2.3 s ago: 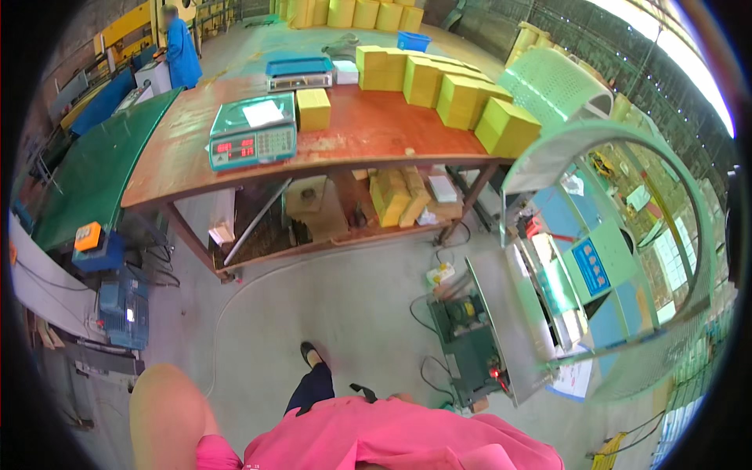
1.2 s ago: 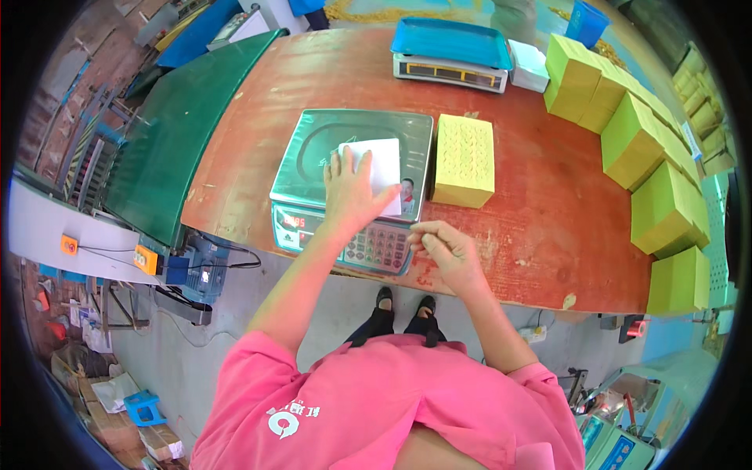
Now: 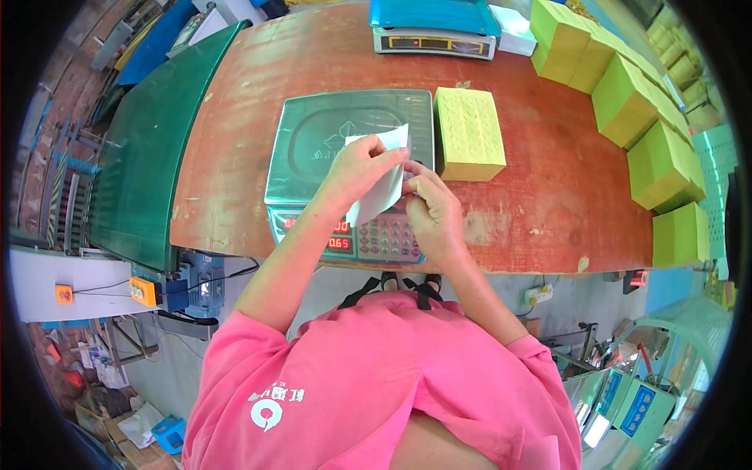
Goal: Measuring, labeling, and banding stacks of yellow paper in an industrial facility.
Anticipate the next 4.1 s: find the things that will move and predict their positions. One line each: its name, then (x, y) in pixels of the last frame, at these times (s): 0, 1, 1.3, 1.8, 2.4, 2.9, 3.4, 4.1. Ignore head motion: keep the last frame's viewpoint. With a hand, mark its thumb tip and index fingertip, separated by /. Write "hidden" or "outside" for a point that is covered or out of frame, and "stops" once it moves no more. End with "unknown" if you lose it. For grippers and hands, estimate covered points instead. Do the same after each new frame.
small pile of white sheets: (377, 176) (374, 180) (369, 184) (369, 185) (372, 192) (384, 179) (398, 164) (398, 164)
white paper sheet: hidden hidden hidden hidden (374, 155) (366, 165) (503, 242) (627, 69)
white paper sheet: hidden hidden hidden hidden (400, 171) (449, 150) (581, 242) (608, 231)
left hand: (404, 154)/(384, 165) (383, 161)/(387, 154) (392, 156)/(388, 156) (394, 155)/(385, 157) (382, 162)/(386, 165) (342, 174)/(322, 105) (498, 214)/(495, 213) (620, 54)/(614, 46)
right hand: (412, 199)/(405, 191) (419, 183)/(410, 180) (413, 182)/(404, 181) (413, 183)/(404, 180) (402, 166)/(405, 159) (479, 163)/(489, 172) (593, 253)/(594, 255) (619, 240)/(619, 240)

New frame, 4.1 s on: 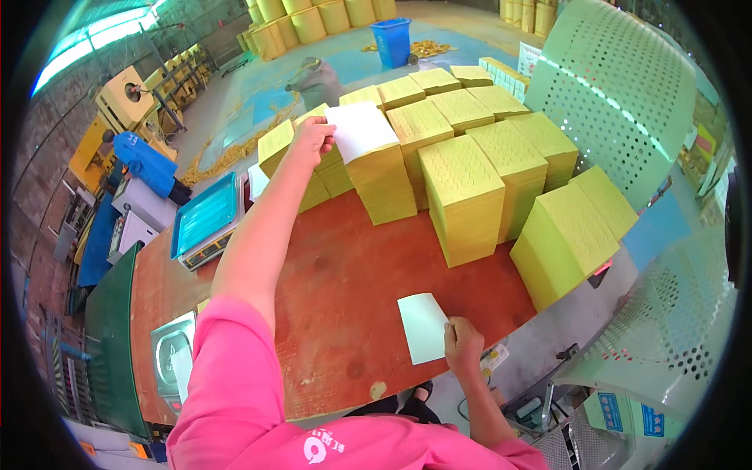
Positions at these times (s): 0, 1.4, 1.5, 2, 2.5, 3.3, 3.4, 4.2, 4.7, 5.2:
tall stack of yellow paper: (378, 172) (380, 177) (380, 176) (380, 211) (361, 383) (412, 429) (457, 450) outside outside outside
white paper sheet: (361, 129) (380, 145) (379, 142) (375, 174) (338, 397) (389, 362) (453, 388) (511, 462) (520, 463) (520, 465)
white paper sheet: (424, 327) (421, 331) (421, 330) (423, 332) (405, 398) outside outside outside outside outside
left hand: (336, 127)/(331, 122) (378, 125)/(373, 127) (379, 126)/(374, 128) (380, 157)/(377, 155) (355, 364)/(375, 343) (389, 396)/(408, 395) (431, 415)/(447, 417) (513, 468)/(513, 463) (515, 469)/(517, 466) outside/(520, 468)
right hand: (451, 325)/(451, 324) (449, 331)/(449, 327) (449, 332)/(449, 328) (454, 331)/(455, 331) (413, 403)/(408, 397) outside outside outside outside outside

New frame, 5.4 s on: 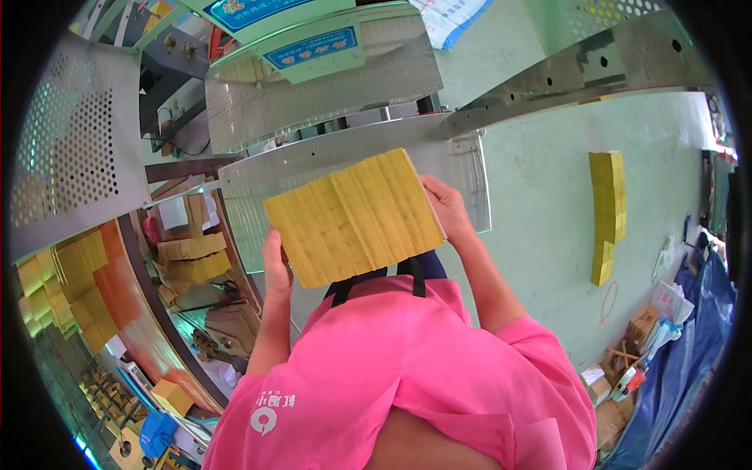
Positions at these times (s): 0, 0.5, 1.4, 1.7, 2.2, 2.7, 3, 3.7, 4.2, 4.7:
tall stack of yellow paper: (354, 217) (354, 215) (399, 140) (403, 141) (375, 145) (384, 139) (396, 136) (368, 197) (367, 194) (361, 195)
white paper sheet: (275, 216) (280, 215) hidden hidden hidden hidden hidden (283, 184) (275, 190) (272, 191)
white paper sheet: (432, 211) hidden hidden hidden hidden hidden hidden hidden (430, 159) (422, 156)
left hand: (270, 233)/(286, 219) (292, 223)/(303, 215) (330, 183)/(334, 159) (323, 180)/(324, 154) (333, 176)/(335, 152) (346, 183)/(332, 159) (317, 160)/(320, 139) (282, 193)/(305, 189) (287, 203)/(298, 198) (280, 203)/(295, 196)
right hand: (419, 189)/(409, 182) (420, 182)/(408, 175) (471, 144)/(476, 143) (463, 193)/(465, 174) (363, 151)/(351, 84) (425, 129)/(417, 90) (500, 172)/(498, 149) (436, 196)/(438, 174) (441, 185)/(431, 174) (428, 183)/(422, 172)

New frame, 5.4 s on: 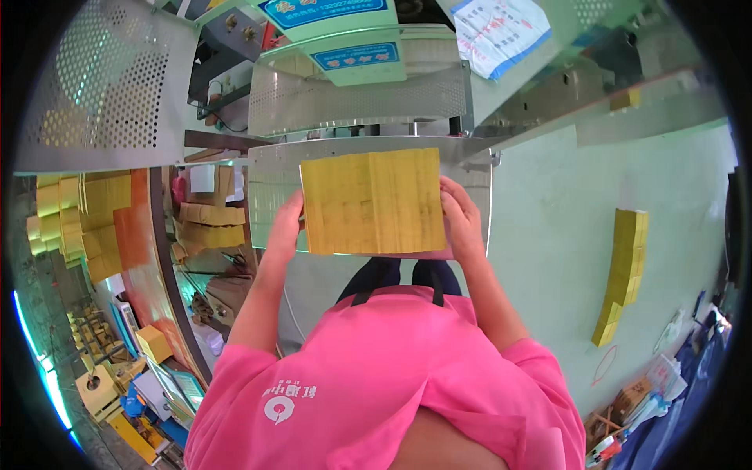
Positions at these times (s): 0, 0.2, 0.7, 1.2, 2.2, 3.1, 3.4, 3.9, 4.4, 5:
tall stack of yellow paper: (372, 201) (370, 202) (377, 179) (380, 130) (388, 122) (389, 123) (377, 147) (384, 147) (386, 229) (559, 375)
left hand: (296, 193)/(314, 190) (309, 193)/(324, 182) (316, 172)/(340, 160) (317, 123)/(334, 109) (334, 124)/(347, 116) (333, 126)/(349, 118) (303, 168)/(312, 161) (308, 141)/(320, 138) (327, 197)/(345, 191) (566, 335)/(562, 331)
right hand: (440, 198)/(436, 182) (446, 192)/(438, 176) (450, 168)/(443, 150) (463, 136)/(450, 123) (458, 128)/(445, 113) (456, 130)/(443, 116) (444, 168)/(448, 150) (442, 147)/(446, 131) (436, 227)/(441, 209) (561, 385)/(565, 369)

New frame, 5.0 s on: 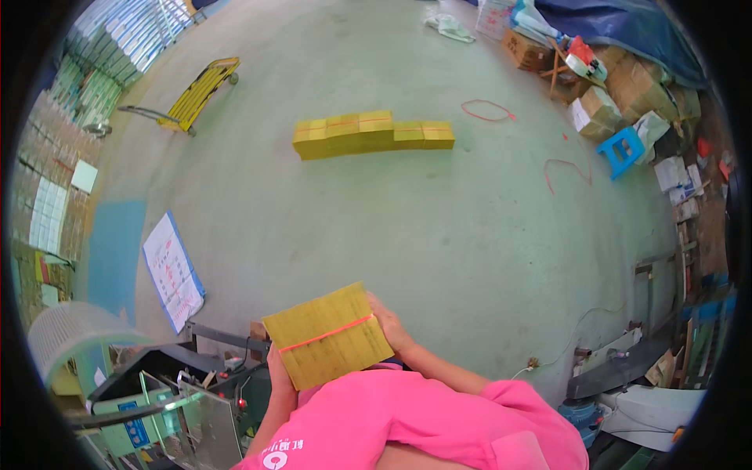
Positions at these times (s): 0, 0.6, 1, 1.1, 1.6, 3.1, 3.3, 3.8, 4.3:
tall stack of yellow paper: (328, 335) (416, 143) (431, 98) (429, 98) (410, 111) (383, 114) (383, 114) hidden hidden
left hand: (279, 338)/(289, 332) (374, 137)/(382, 141) (402, 106)/(410, 111) (399, 106)/(408, 113) (390, 113)/(397, 124) (402, 208)/(404, 218) (471, 221)/(475, 224) (525, 270)/(522, 266) (486, 399)/(483, 389)
right hand: (368, 306)/(358, 295) (452, 151)/(439, 155) (454, 113)/(447, 120) (450, 113)/(444, 121) (431, 127)/(426, 134) (444, 136)/(435, 140) (430, 130)/(429, 129) (395, 206)/(392, 210) (348, 317)/(346, 317)

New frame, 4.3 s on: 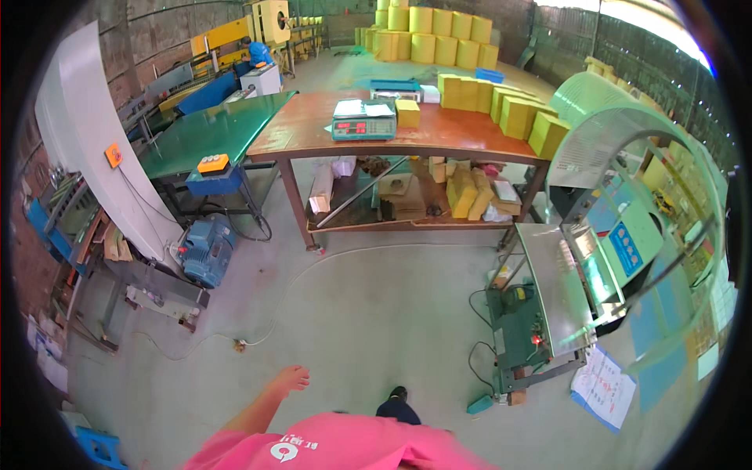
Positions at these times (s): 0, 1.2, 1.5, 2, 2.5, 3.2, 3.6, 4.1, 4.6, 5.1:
small pile of white sheets: (377, 110) (395, 102) (394, 102) (394, 96) (389, 97) (386, 105) (385, 106) (398, 102) stops
white paper sheet: hidden hidden hidden hidden hidden (388, 114) (387, 109) (375, 103) (459, 110) (521, 107)
white paper sheet: hidden hidden hidden hidden hidden (393, 115) (392, 110) (397, 98) (482, 155) (498, 150)
left hand: (308, 371)/(307, 375) (394, 120)/(381, 111) (389, 118)/(378, 114) (387, 113)/(385, 116) (391, 108)/(389, 112) (388, 110)/(388, 113) (390, 108)/(389, 112) (372, 100)/(372, 101) (451, 105)/(451, 104) (514, 102)/(512, 102)
right hand: (430, 435)/(431, 433) (424, 180)/(418, 183) (419, 149)/(413, 151) (399, 109)/(395, 109) (395, 111)/(392, 111) (394, 115)/(394, 110) (393, 112)/(394, 106) (408, 102)/(409, 96) (493, 155)/(494, 155) (508, 153)/(508, 153)

